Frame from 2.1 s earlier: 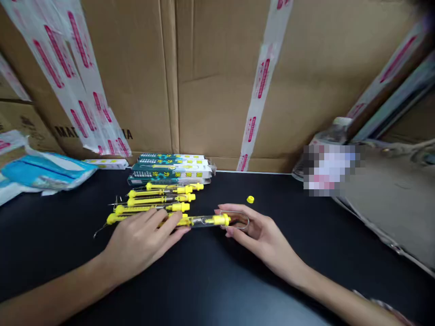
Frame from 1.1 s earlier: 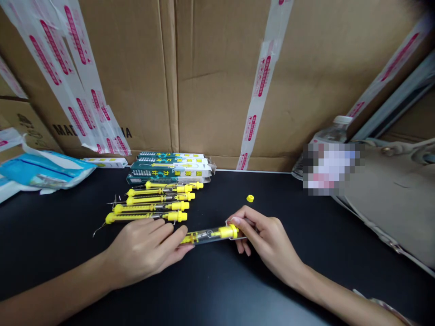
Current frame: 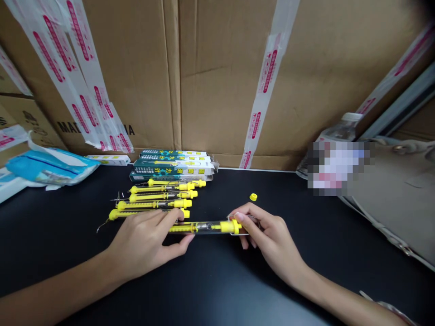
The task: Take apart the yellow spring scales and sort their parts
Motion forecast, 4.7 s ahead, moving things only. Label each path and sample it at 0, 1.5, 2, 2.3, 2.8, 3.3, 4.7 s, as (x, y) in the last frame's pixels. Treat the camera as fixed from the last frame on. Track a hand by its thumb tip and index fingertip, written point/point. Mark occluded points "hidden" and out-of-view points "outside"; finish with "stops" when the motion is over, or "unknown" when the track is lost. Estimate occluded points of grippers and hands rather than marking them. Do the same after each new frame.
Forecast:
yellow spring scale with clear tube: (190, 227) (186, 240) (183, 236) (179, 234) (183, 235) (185, 238) (187, 238)
U-shaped metal wire hanger: (243, 225) (237, 238) (231, 226) (221, 214) (230, 222) (231, 226) (234, 233)
yellow flanged end cap: (230, 226) (227, 237) (220, 229) (215, 221) (220, 224) (225, 228) (228, 232)
left hand: (187, 230)/(182, 223) (223, 250)/(214, 240) (217, 240)/(211, 234) (209, 227)/(209, 224) (216, 230)/(213, 225) (212, 237)/(214, 227) (218, 236)/(218, 236)
right hand: (235, 213)/(230, 225) (242, 237)/(225, 236) (235, 220)/(231, 216) (223, 239)/(223, 228) (233, 232)/(228, 241) (225, 235)/(237, 250) (234, 233)/(244, 259)

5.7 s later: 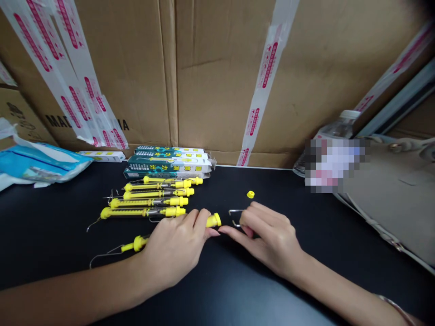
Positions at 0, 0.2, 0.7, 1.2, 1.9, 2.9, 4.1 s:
U-shaped metal wire hanger: (237, 216) (253, 183) (247, 193) (249, 213) (262, 226) hidden hidden
small yellow plastic nut: (251, 194) (251, 194) (251, 194) (251, 194) (251, 194) (224, 199) (219, 200)
left hand: (211, 226)/(203, 224) (213, 225)/(206, 222) (211, 231)/(219, 224) (216, 235)/(220, 229) (214, 232)/(211, 220) (214, 233)/(208, 229) (209, 230)/(208, 232)
right hand: (225, 227)/(249, 241) (251, 197)/(246, 203) (256, 193)/(248, 195) (260, 217)/(251, 225) (260, 238)/(253, 221) (228, 202)/(222, 196) (220, 230)/(225, 223)

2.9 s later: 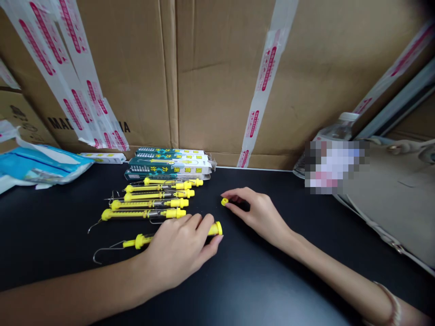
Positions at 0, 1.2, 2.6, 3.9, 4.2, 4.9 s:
yellow flanged end cap: (215, 229) (222, 225) (235, 225) (250, 209) (257, 204) (234, 199)
left hand: (214, 234)/(208, 231) (209, 232)/(208, 234) (211, 233)/(220, 222) (209, 232)/(209, 229) stops
right hand: (228, 203)/(222, 197) (220, 231)/(225, 224) (226, 234)/(232, 229) (236, 205)/(230, 204) (242, 198)/(238, 197) (236, 201)/(227, 192)

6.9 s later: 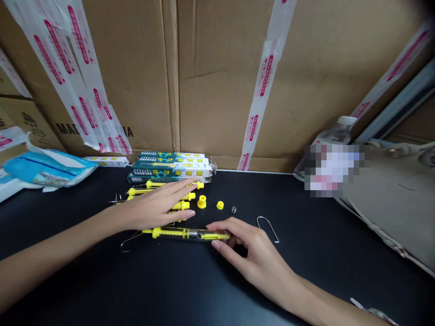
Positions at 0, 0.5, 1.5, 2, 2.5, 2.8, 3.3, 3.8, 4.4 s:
yellow spring scale with clear tube: (190, 235) (188, 238) (190, 237) (202, 232) (214, 219) (220, 214) (222, 217) (208, 202) (204, 201)
yellow spring scale with hook: (150, 217) (142, 216) (124, 220) stops
yellow spring scale with hook: (152, 206) (151, 207) (136, 208) stops
yellow spring scale with hook: (161, 197) (156, 199) (141, 199) stops
yellow spring scale with hook: (159, 190) (153, 190) (138, 192) stops
yellow spring scale with hook: (175, 185) (171, 184) (156, 184) stops
left hand: (191, 213)/(201, 185) (184, 223)/(195, 191) (164, 214)/(180, 191) (159, 249)/(175, 227) (170, 231)/(191, 211) (184, 241)/(197, 220) (202, 250)/(200, 233) (191, 229)/(186, 250) (189, 226)/(191, 247)
right hand: (216, 241)/(206, 232) (214, 244)/(204, 235) (214, 240)/(206, 233) (226, 228)/(220, 221) (234, 218)/(230, 208) (242, 205)/(242, 190) (248, 206)/(247, 185) (244, 210)/(242, 183) (236, 211)/(229, 206)

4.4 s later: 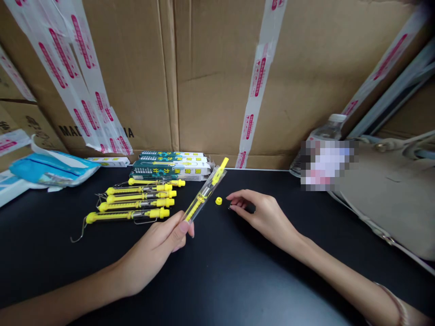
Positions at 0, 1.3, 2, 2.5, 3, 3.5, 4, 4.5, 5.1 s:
yellow spring scale with clear tube: (203, 196) (199, 195) (200, 196) (200, 196) (198, 195) (200, 196) (210, 212) (212, 201) (195, 192)
left hand: (189, 218)/(191, 239) (188, 214)/(190, 235) (187, 215)/(190, 235) (189, 212)/(191, 233) (186, 213)/(188, 235) (186, 215)/(189, 236) (198, 225)/(196, 243) (211, 222)/(212, 239) (205, 209)/(215, 219)
right hand: (233, 205)/(227, 201) (230, 207)/(224, 198) (228, 207)/(224, 198) (216, 206)/(213, 200) (198, 204)/(197, 202) (216, 206)/(211, 198) (223, 221)/(221, 214) (219, 209)/(212, 199) (196, 233)/(197, 229)

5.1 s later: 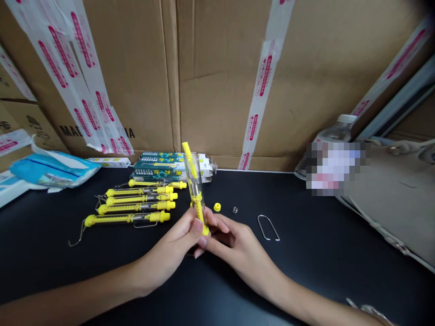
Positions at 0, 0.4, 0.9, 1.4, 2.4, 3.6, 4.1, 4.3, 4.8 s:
yellow spring scale with clear tube: (197, 197) (198, 200) (189, 212) (188, 213) (195, 208) (192, 209) (190, 206) (187, 208) (188, 215)
left hand: (207, 215)/(218, 225) (209, 217)/(220, 215) (212, 219)/(212, 222) (214, 223)/(215, 230) (211, 213)/(207, 215) (217, 220)/(210, 233) (211, 206)/(206, 224) (210, 211)/(210, 227) (198, 204)/(200, 220)
right hand: (197, 241)/(198, 236) (205, 234)/(201, 244) (212, 224)/(211, 240) (214, 223)/(214, 243) (212, 215)/(207, 249) (215, 223)/(206, 269) (207, 231)/(197, 262) (208, 229)/(202, 257) (218, 234)/(202, 233)

